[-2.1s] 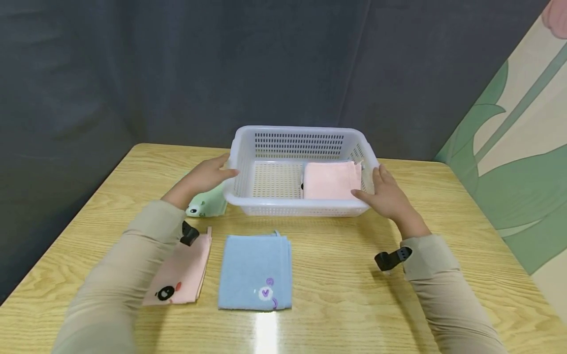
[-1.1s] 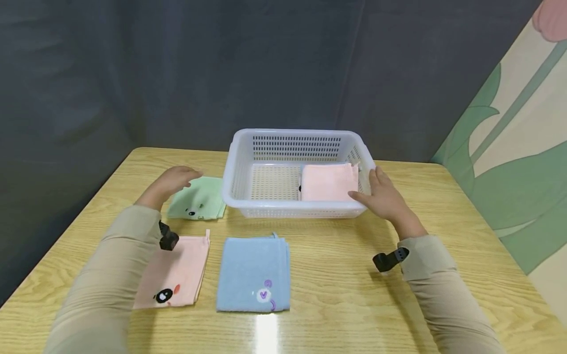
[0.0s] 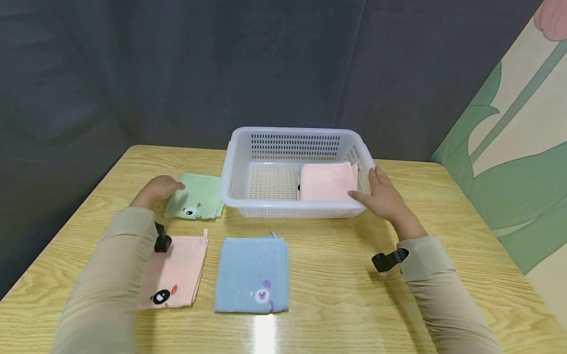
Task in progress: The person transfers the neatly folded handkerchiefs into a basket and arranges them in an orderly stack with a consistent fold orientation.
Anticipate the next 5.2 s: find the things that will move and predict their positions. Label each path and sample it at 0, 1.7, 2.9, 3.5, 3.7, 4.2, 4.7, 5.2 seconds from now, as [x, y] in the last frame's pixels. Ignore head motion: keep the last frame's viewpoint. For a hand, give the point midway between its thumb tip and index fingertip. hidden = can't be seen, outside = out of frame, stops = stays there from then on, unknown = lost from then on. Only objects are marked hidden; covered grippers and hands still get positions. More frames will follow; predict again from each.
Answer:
light green folded handkerchief: [196, 197] [197, 196] [200, 192] [196, 184] [195, 181] [192, 170] [188, 162] [188, 152]
left hand: [185, 183] [182, 191] [192, 175] [190, 165] [189, 162] [184, 150] [182, 140] [182, 130]

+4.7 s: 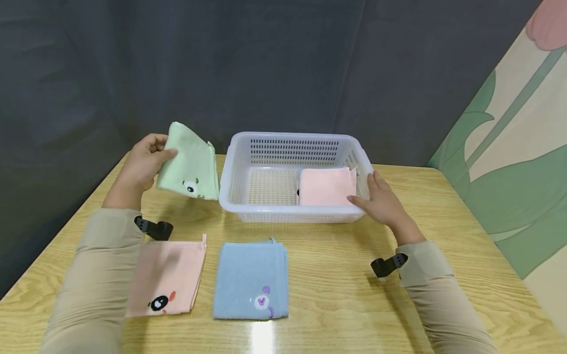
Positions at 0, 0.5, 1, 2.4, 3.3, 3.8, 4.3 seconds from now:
light green folded handkerchief: [189, 165] [188, 155] [193, 146] [227, 155] [254, 170] [264, 173] hidden
left hand: [182, 144] [182, 134] [186, 125] [221, 135] [251, 149] [263, 155] unknown

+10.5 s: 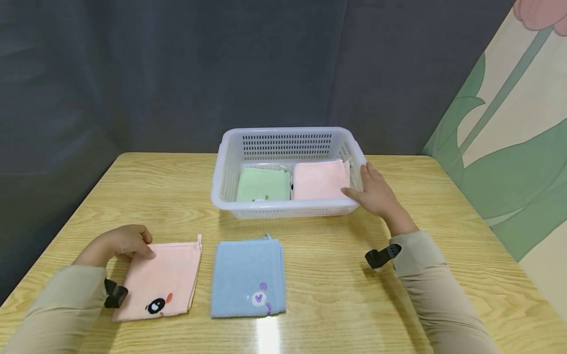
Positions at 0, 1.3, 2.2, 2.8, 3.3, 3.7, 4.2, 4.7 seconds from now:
pink folded handkerchief with cartoon eye: [163, 278] [163, 276] [167, 254] [170, 241] [170, 230] [169, 227] [177, 219] [185, 200]
left hand: [158, 250] [165, 241] [163, 221] [163, 213] [161, 208] [161, 204] [168, 193] [174, 174]

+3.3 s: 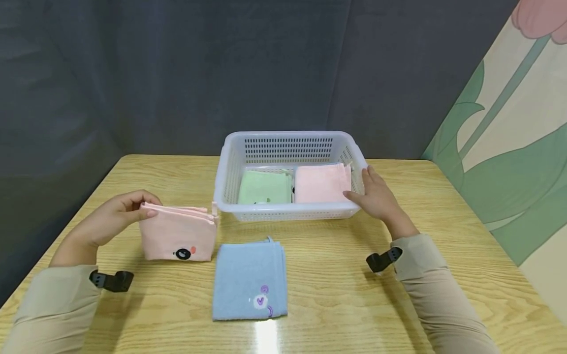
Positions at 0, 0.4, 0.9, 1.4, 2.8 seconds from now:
pink folded handkerchief with cartoon eye: [179, 232] [180, 229] [188, 221] [198, 205] hidden
left hand: [164, 210] [164, 206] [172, 195] [179, 176] unknown

